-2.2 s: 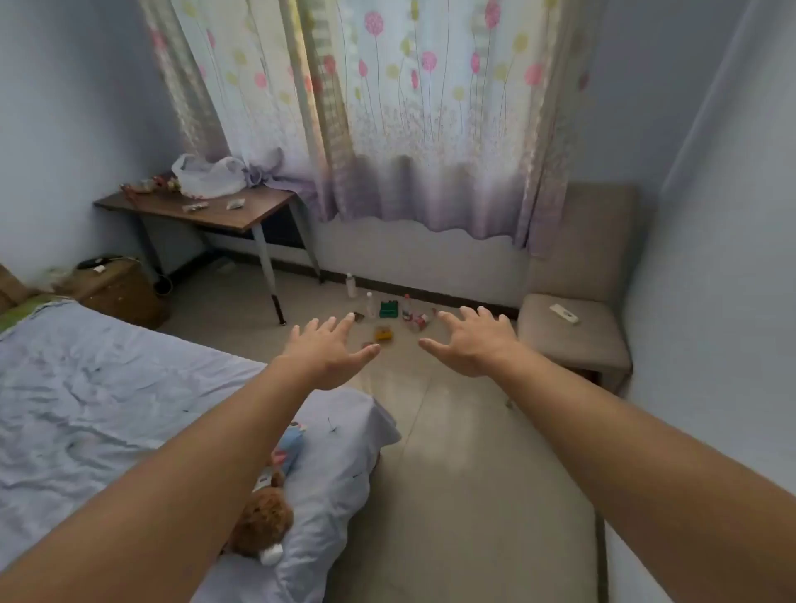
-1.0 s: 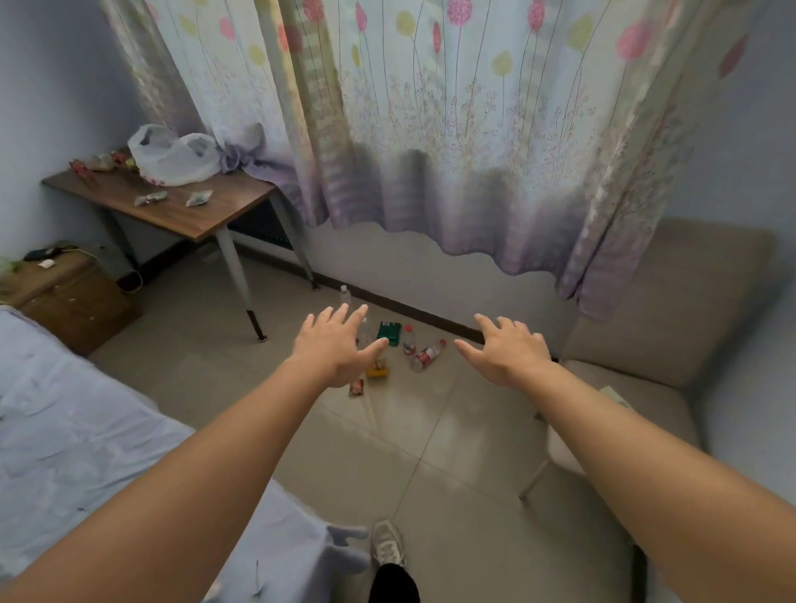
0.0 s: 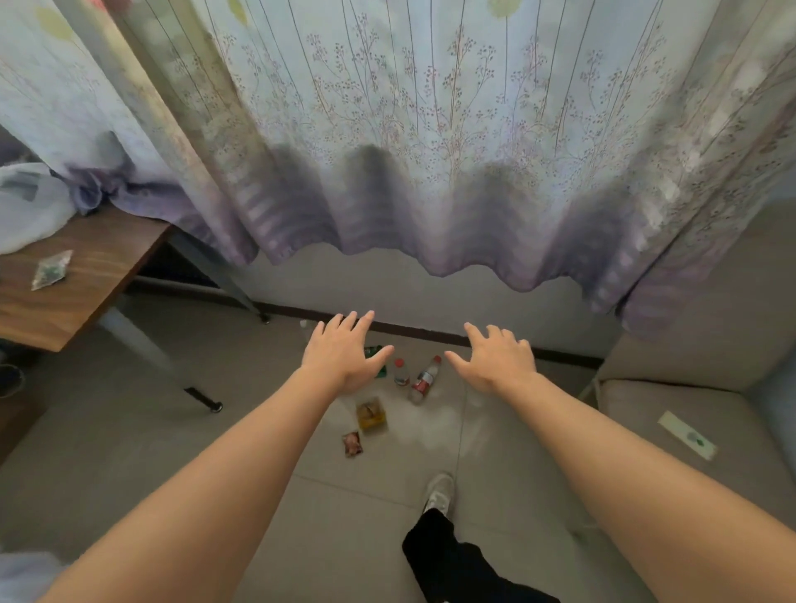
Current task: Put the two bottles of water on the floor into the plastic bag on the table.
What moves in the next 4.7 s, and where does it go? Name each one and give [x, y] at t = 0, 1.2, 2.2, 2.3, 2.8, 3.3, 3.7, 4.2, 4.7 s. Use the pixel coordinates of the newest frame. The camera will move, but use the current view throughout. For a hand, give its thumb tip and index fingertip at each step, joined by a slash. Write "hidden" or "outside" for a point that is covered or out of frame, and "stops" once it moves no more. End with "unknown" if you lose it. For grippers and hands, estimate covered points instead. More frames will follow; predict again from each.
red-capped water bottle: [400, 372] [400, 372] [401, 374] [401, 373] [402, 372] [391, 354] [367, 310] [337, 238] [243, 195]
red-capped water bottle: [425, 379] [425, 379] [426, 377] [427, 378] [428, 381] [422, 359] [416, 314] [389, 236] [331, 180]
left hand: [391, 342]/[371, 306] [381, 333]/[374, 317] [408, 377]/[402, 363] [409, 377]/[404, 364] [409, 378]/[404, 368] [399, 362]/[392, 353] [378, 320]/[370, 311] [347, 252]/[337, 242] [267, 197]/[251, 195]
right hand: [446, 349]/[468, 324] [417, 331]/[434, 325] [417, 372]/[439, 366] [418, 374]/[438, 371] [416, 378]/[432, 381] [411, 367]/[422, 357] [398, 323]/[410, 314] [365, 245]/[385, 231] [310, 203]/[324, 175]

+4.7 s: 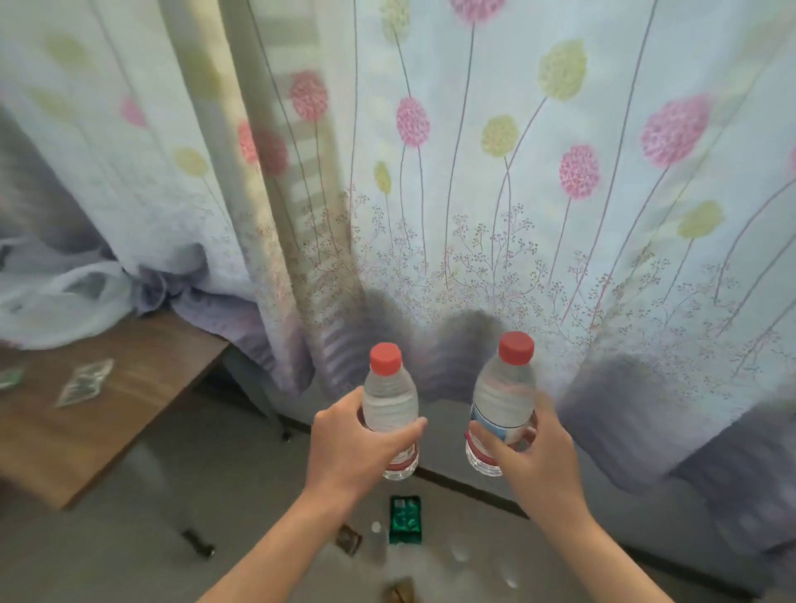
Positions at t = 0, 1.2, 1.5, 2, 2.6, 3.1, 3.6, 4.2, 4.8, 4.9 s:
red-capped water bottle: [392, 412] outside outside outside outside outside outside [19, 230] [72, 260] [74, 261]
red-capped water bottle: [502, 404] outside outside outside outside outside outside [27, 229] [83, 259] [87, 262]
left hand: [425, 422]/[398, 410] outside outside outside outside outside outside outside [55, 253]/[47, 250] [58, 254]/[50, 251]
right hand: [473, 432]/[500, 402] outside outside outside outside outside outside outside/[25, 220] [58, 259]/[79, 251] [62, 262]/[82, 255]

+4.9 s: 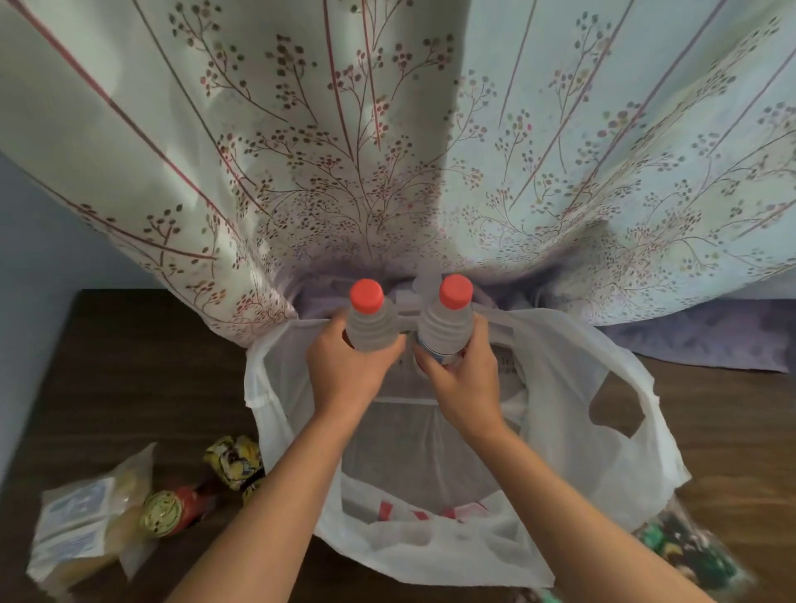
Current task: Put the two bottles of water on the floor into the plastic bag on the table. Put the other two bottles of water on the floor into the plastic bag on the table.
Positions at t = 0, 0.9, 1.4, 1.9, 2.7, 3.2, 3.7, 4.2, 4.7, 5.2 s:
red-capped water bottle: [444, 323] [430, 332] [431, 327] [423, 325] [423, 325] [423, 325] hidden hidden hidden hidden
left hand: [403, 335]/[377, 334] [398, 343]/[374, 331] [414, 342]/[359, 307] [443, 448]/[310, 351] unknown
right hand: [419, 347]/[449, 316] [405, 348]/[435, 313] [406, 352]/[451, 300] [482, 424]/[522, 311] unknown

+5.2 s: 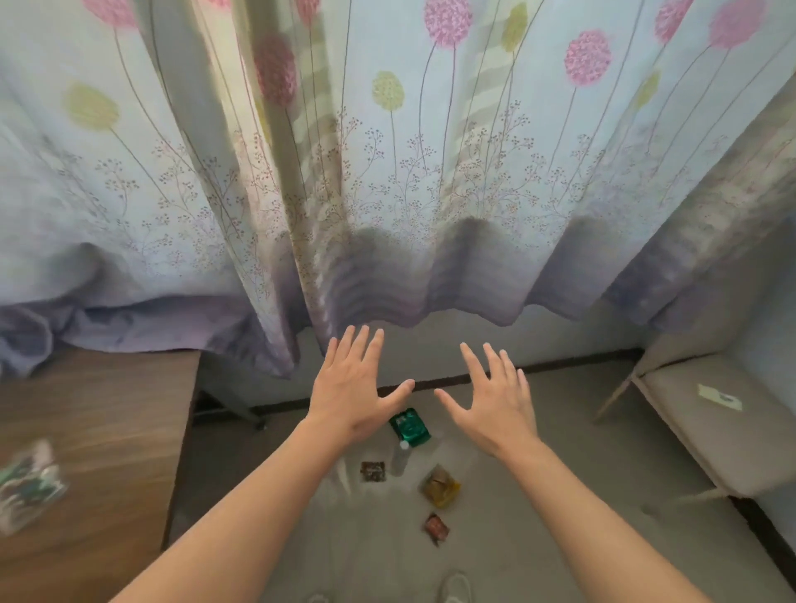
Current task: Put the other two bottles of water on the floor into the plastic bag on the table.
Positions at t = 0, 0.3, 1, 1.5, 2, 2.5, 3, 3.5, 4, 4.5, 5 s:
white-capped water bottle: hidden hidden hidden [346, 427] [346, 427] [341, 425] [340, 423] [352, 418] [350, 405] [327, 354] [322, 378]
white-capped water bottle: [400, 458] [400, 458] [400, 458] [400, 458] [400, 458] [403, 450] [405, 447] [406, 428] [408, 398] [408, 348] [421, 309]
left hand: [410, 374]/[379, 321] [404, 364]/[364, 323] [376, 391]/[351, 367] [362, 422]/[346, 400] [347, 435]/[323, 421] [350, 428]/[331, 419] [348, 424]/[335, 419] [360, 420]/[350, 417] [363, 411]/[350, 413] [349, 363]/[329, 358] [350, 368]/[313, 370]
right hand: [439, 387]/[466, 339] [435, 369]/[447, 324] [400, 386]/[409, 352] [392, 432]/[401, 407] [392, 448]/[409, 426] [387, 449]/[401, 438] [387, 450]/[398, 442] [391, 435]/[399, 425] [391, 408]/[401, 394] [386, 357]/[402, 340] [395, 331]/[408, 292]

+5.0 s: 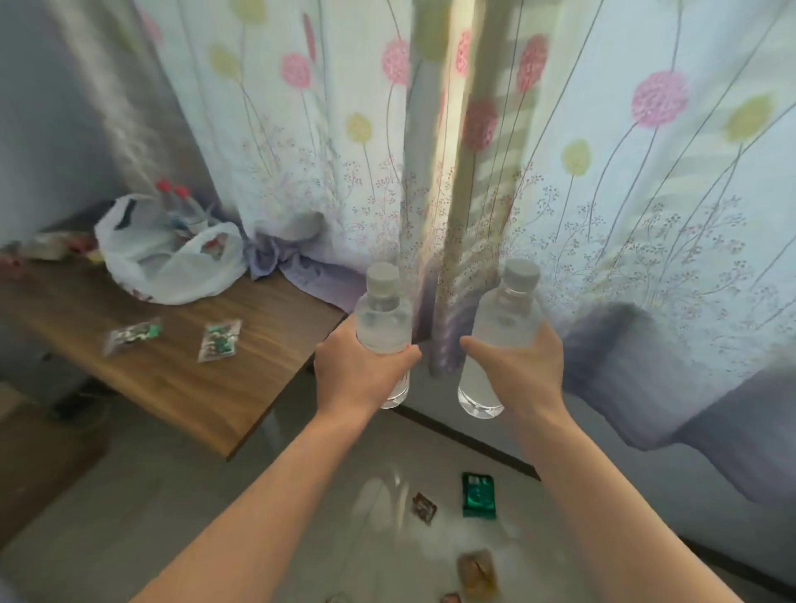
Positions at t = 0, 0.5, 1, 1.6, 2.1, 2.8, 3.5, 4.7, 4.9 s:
white-capped water bottle: [384, 333] [115, 376] outside outside outside [81, 149] [174, 194] [209, 232] [210, 236]
white-capped water bottle: [500, 338] [328, 317] [88, 288] [14, 265] [63, 206] [144, 174] [209, 214] [241, 252] [239, 252]
left hand: [414, 348]/[388, 335] [192, 368]/[137, 370] outside outside outside [100, 164]/[85, 151] [178, 202]/[173, 194] [213, 231]/[210, 232] [212, 238]/[210, 233]
right hand: [465, 340]/[491, 314] [281, 336]/[309, 301] [18, 302]/[56, 252] outside [11, 200]/[45, 186] [97, 155]/[130, 155] [172, 197]/[192, 196] [213, 232]/[229, 230] [210, 234]/[226, 228]

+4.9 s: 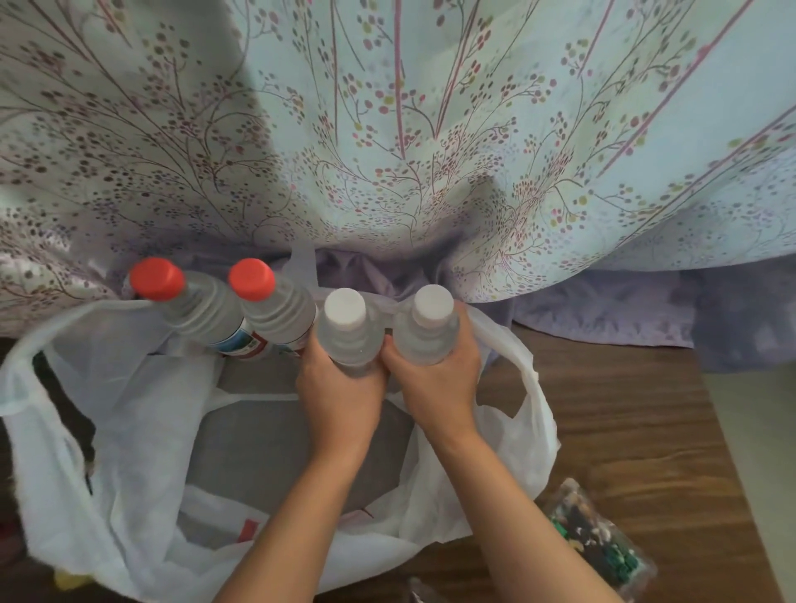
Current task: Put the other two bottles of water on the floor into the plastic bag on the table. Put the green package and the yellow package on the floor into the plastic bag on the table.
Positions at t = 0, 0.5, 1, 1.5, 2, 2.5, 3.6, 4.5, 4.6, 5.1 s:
white-capped water bottle: [425, 328] [421, 343] [417, 342] [411, 332] [411, 332] [411, 332] hidden hidden hidden hidden
left hand: [381, 342]/[348, 325] [374, 349]/[349, 330] [375, 364]/[339, 320] [379, 424]/[292, 352] outside/[104, 473] unknown
right hand: [384, 340]/[423, 309] [380, 356]/[417, 312] [369, 362]/[428, 295] [375, 380]/[450, 280] outside/[504, 418] unknown

